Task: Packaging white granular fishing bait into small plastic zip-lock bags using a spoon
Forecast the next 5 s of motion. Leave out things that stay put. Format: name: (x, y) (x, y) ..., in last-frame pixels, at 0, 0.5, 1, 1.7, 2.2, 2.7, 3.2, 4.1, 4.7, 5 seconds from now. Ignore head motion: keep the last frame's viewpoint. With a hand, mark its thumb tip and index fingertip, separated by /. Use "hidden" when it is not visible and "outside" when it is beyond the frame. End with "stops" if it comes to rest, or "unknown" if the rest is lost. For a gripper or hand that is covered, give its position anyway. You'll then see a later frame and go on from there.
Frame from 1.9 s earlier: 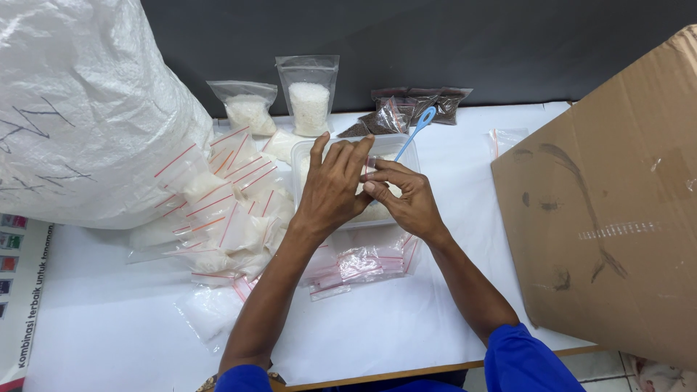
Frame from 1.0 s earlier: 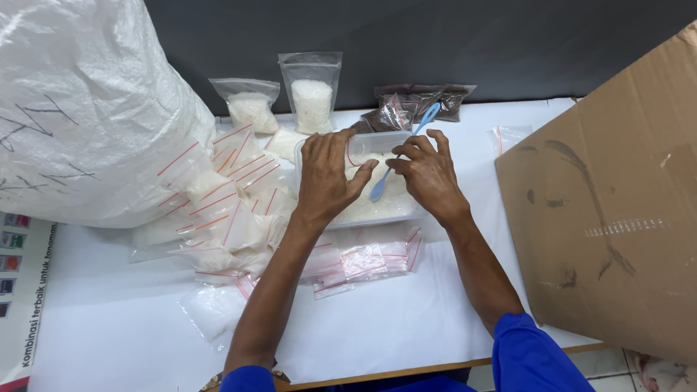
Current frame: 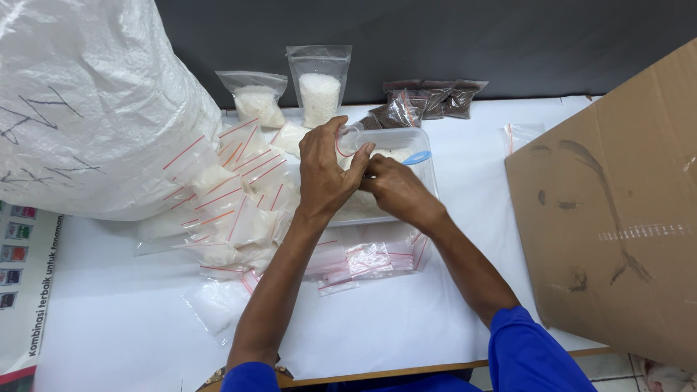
light blue plastic spoon: (383, 169) (404, 164) (433, 148) (413, 159) (430, 154) (431, 147) (443, 141) (417, 161) (438, 148) (436, 140)
small clear zip-lock bag with red strip: (350, 145) (349, 146) (369, 154) (377, 166) (369, 166) stops
left hand: (371, 146)/(345, 119) (372, 148)/(347, 118) (383, 168)/(370, 132) (391, 182)/(382, 141) (383, 182)/(373, 145) (381, 190)/(374, 156) (381, 184)/(367, 153) stops
right hand: (367, 184)/(359, 191) (385, 171)/(372, 178) (413, 155)/(407, 159) (394, 173)/(395, 182) (412, 162)/(408, 166) (412, 151)/(406, 153) (422, 147)/(415, 153) (401, 169)/(397, 177) (420, 150)/(411, 153) (418, 145)/(410, 149)

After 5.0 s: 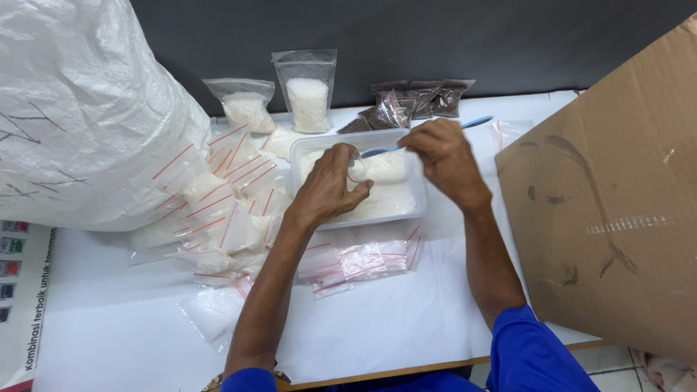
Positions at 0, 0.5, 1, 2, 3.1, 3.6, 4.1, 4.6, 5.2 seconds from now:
light blue plastic spoon: (425, 137) (405, 154) (402, 164) (410, 149) (405, 166) (436, 144) (420, 142) (405, 156) (419, 155)
right hand: (407, 143)/(399, 147) (390, 156)/(385, 166) (385, 173)/(385, 183) (390, 156)/(383, 157) (390, 176)/(388, 182) (418, 150)/(410, 154) (400, 150)/(394, 154) (390, 161)/(385, 169) (401, 164)/(398, 169)

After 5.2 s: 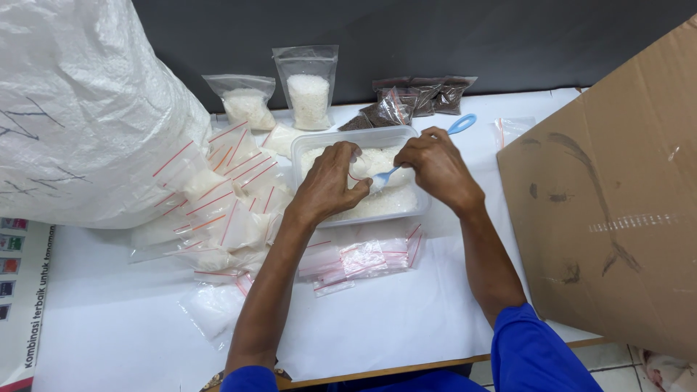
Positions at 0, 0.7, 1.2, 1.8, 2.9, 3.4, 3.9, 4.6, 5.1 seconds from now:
light blue plastic spoon: (420, 152) (416, 148) (426, 143) (407, 162) (424, 141) (405, 158) (417, 158) (415, 148) (419, 145)
right hand: (402, 162)/(399, 167) (397, 152)/(389, 153) (408, 151)/(403, 158) (390, 173)/(388, 180) (404, 148)/(399, 151) (385, 169)/(383, 179) (404, 169)/(400, 175) (396, 152)/(389, 155) (399, 151)/(394, 156)

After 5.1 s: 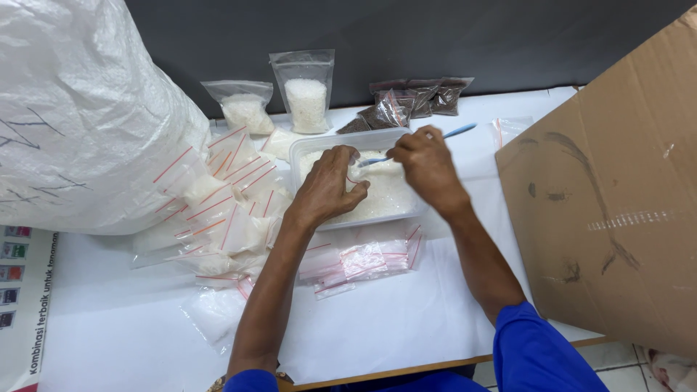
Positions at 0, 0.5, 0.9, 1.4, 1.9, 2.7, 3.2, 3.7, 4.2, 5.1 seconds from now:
light blue plastic spoon: (416, 147) (407, 163) (408, 161) (436, 145) (428, 141) (407, 162) (414, 158) (435, 142) (429, 139) (402, 168)
right hand: (396, 153)/(392, 158) (391, 173)/(390, 182) (393, 171)/(389, 177) (417, 149)/(410, 153) (405, 150)/(400, 153) (388, 170)/(385, 174) (401, 167)/(394, 174) (416, 149)/(410, 152) (407, 147)/(402, 150) (388, 184)/(385, 189)

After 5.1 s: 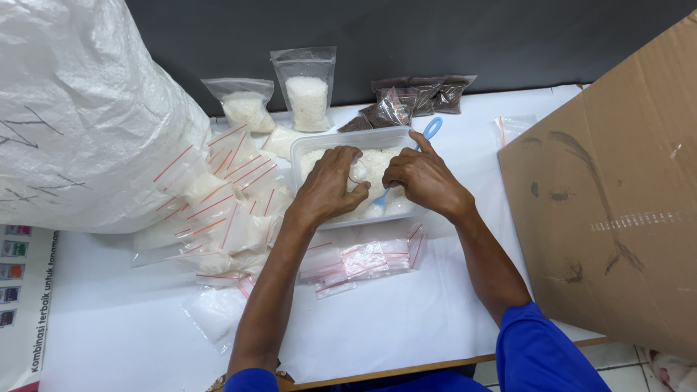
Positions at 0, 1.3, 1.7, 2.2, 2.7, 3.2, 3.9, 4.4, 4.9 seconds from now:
light blue plastic spoon: (404, 167) (440, 140) (394, 155) stops
small clear zip-lock bag with red strip: (359, 172) (357, 171) (361, 169) (363, 169) (373, 175) (363, 163) (368, 165) (377, 164) (372, 156)
left hand: (367, 186)/(360, 155) (366, 186)/(356, 157) (368, 181)/(356, 155) (375, 192)/(360, 151) (375, 195)/(376, 177) (370, 168)/(366, 160) (367, 159)/(372, 154) (380, 183)/(373, 153) (373, 174)/(365, 153)
right hand: (390, 182)/(387, 187) (416, 151)/(412, 153) (378, 175)/(368, 158) (379, 166)/(367, 173) (393, 157)/(379, 161) (372, 177)/(368, 143) (379, 160)/(376, 154) (390, 150)/(388, 149) (379, 159)/(379, 142)

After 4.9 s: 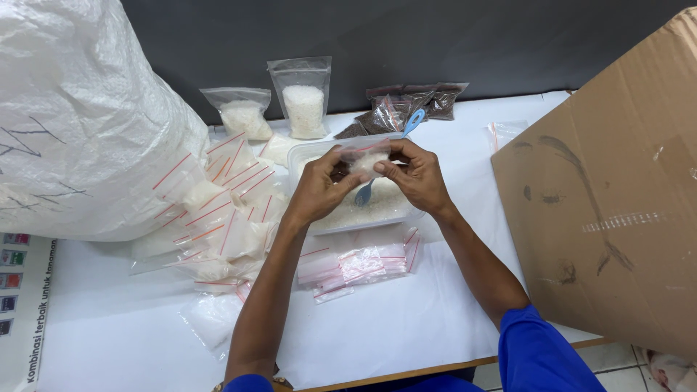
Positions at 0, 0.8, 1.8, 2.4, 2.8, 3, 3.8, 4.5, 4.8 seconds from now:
small clear zip-lock bag with red strip: (367, 161) (361, 165) (364, 170) stops
left hand: (368, 178)/(361, 158) (370, 172)/(367, 160) (358, 160)/(363, 158) (356, 157)/(363, 155) (358, 162)/(364, 157) stops
right hand: (374, 164)/(374, 147) (372, 167)/(371, 153) (378, 160)/(374, 154) (380, 157)/(377, 153) (379, 159)/(376, 154) (379, 160)/(376, 155) (372, 165)/(370, 160) (369, 171)/(367, 167) (374, 163)/(371, 161)

